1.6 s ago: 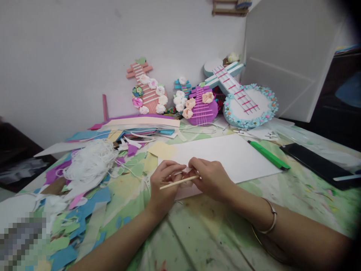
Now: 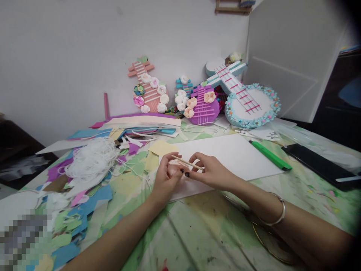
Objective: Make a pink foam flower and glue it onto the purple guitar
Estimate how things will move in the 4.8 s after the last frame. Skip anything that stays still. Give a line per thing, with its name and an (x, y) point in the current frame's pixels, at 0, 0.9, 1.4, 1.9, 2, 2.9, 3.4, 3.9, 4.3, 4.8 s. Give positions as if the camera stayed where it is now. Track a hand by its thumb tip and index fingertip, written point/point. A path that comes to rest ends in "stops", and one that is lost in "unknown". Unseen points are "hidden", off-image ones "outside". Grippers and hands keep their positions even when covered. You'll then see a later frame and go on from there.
pale pink flower: (177, 167) (182, 173) (183, 170) (181, 171) (181, 171) (181, 172) (182, 171) (186, 174) stops
thin wooden stick: (187, 163) (183, 167) (186, 161) (185, 165) (185, 165) (181, 177) (185, 160) (189, 156) (185, 167) (179, 178)
left hand: (181, 170)/(178, 155) (188, 177)/(187, 166) (189, 173)/(187, 166) (187, 171)/(185, 166) (187, 171)/(184, 166) (187, 173)/(183, 169) (186, 169)/(185, 169) (186, 172)/(187, 174) (185, 172)/(187, 172) (198, 187)/(190, 161)
right hand: (188, 173)/(190, 167) (187, 178)/(186, 169) (194, 173)/(189, 171) (194, 171)/(191, 171) (194, 172)/(190, 171) (192, 177)/(192, 178) (191, 172)/(190, 174) (193, 170)/(201, 175) (193, 172)/(191, 171) (195, 174)/(190, 173)

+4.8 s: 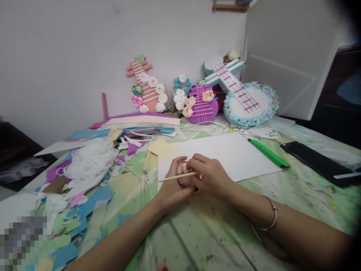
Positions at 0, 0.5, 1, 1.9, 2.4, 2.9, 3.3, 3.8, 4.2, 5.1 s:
pale pink flower: (184, 172) (181, 167) (181, 164) (184, 172) (187, 177) (186, 180) (188, 179) (188, 182) (188, 182) (180, 169)
thin wooden stick: (178, 177) (193, 144) (194, 152) (202, 156) stops
left hand: (197, 186)/(189, 160) (187, 178)/(182, 160) (187, 175)/(178, 158) (187, 167)/(184, 165) (186, 167)/(188, 166) (183, 170)/(186, 169) (185, 170)/(188, 168) (184, 170)/(186, 171) (185, 173)/(187, 170) (178, 166)/(179, 163)
right hand: (193, 173)/(189, 172) (203, 154)/(198, 150) (198, 158)/(190, 155) (191, 166)/(184, 158) (191, 165)/(185, 162) (191, 171)/(182, 163) (192, 168)/(184, 163) (191, 171)/(182, 164) (193, 172)/(186, 168) (185, 169)/(184, 160)

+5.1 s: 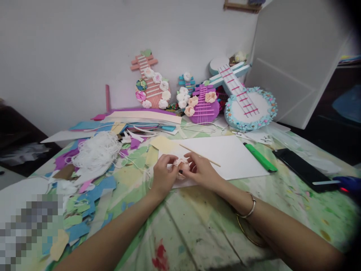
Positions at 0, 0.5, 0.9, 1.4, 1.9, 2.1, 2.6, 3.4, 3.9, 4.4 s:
left hand: (177, 163)/(178, 161) (182, 168)/(182, 159) (183, 167)/(180, 159) (186, 167)/(183, 163) (185, 169)/(184, 164) (185, 168)/(184, 164) (186, 172)/(189, 166) (183, 164)/(178, 155) (184, 167)/(179, 156) (181, 163)/(177, 158)
right hand: (184, 167)/(183, 159) (185, 173)/(182, 158) (189, 171)/(183, 155) (191, 163)/(186, 160) (191, 164)/(187, 161) (189, 164)/(187, 164) (192, 166)/(191, 166) (186, 167)/(183, 161) (187, 165)/(184, 157) (189, 162)/(186, 163)

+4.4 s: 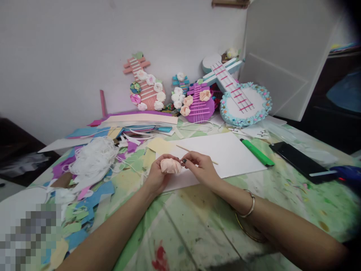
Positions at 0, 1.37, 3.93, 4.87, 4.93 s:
pale pink flower: (171, 166) (178, 171) (177, 166) (184, 154) (186, 152)
purple craft guitar: (199, 105) (199, 105) (199, 98) (159, 145) (160, 145)
left hand: (177, 163)/(173, 159) (183, 164)/(180, 167) (185, 163)/(177, 159) (191, 154)/(182, 151) (190, 152)/(179, 148)
right hand: (185, 162)/(182, 163) (187, 163)/(184, 164) (210, 103)/(210, 103) (184, 170)/(186, 158) (183, 170)/(186, 157)

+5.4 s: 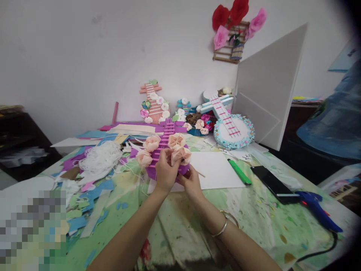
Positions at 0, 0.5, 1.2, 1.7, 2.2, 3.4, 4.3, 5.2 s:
pale pink flower: (182, 155) (185, 166) (180, 163) (181, 165) (181, 165) (180, 175) (180, 179) (175, 182)
purple craft guitar: (162, 151) (161, 152) (159, 156) (159, 155) (158, 155) (157, 175) (159, 177) (159, 177)
blue hot glue gun: (314, 205) (314, 205) (314, 205) (314, 205) (314, 205) (314, 205) (314, 205) (316, 195)
left hand: (180, 157)/(174, 152) (178, 160)/(175, 157) (175, 161)/(178, 161) (177, 166)/(182, 164) (178, 168)/(181, 165) (173, 172)/(171, 177) (175, 174)/(174, 178) (175, 170)/(171, 175)
right hand: (177, 175)/(180, 166) (177, 177)/(179, 167) (175, 177)/(177, 167) (174, 177)/(176, 167) (174, 178)/(176, 169) (164, 190)/(167, 179) (221, 196)/(220, 183) unknown

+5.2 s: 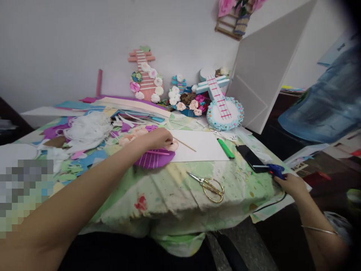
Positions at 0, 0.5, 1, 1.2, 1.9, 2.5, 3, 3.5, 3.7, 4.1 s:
pale pink flower: (173, 145) (163, 133) (163, 133) (163, 133) (163, 133) (163, 133) (171, 118) (172, 116) (172, 118) (172, 110)
purple craft guitar: (151, 150) (151, 146) (154, 149) (156, 152) (152, 159) stops
blue hot glue gun: (283, 162) (283, 159) (215, 154) (215, 142) (183, 128) (188, 129) (187, 133) (184, 134) stops
left hand: (170, 143)/(166, 147) (151, 166)/(158, 153) (169, 170)/(171, 170) (181, 172)/(182, 173) (148, 127)/(149, 126) (166, 130)/(170, 131) (165, 136)/(170, 138) (160, 137)/(162, 137) (160, 137)/(162, 139) (158, 131)/(162, 132)

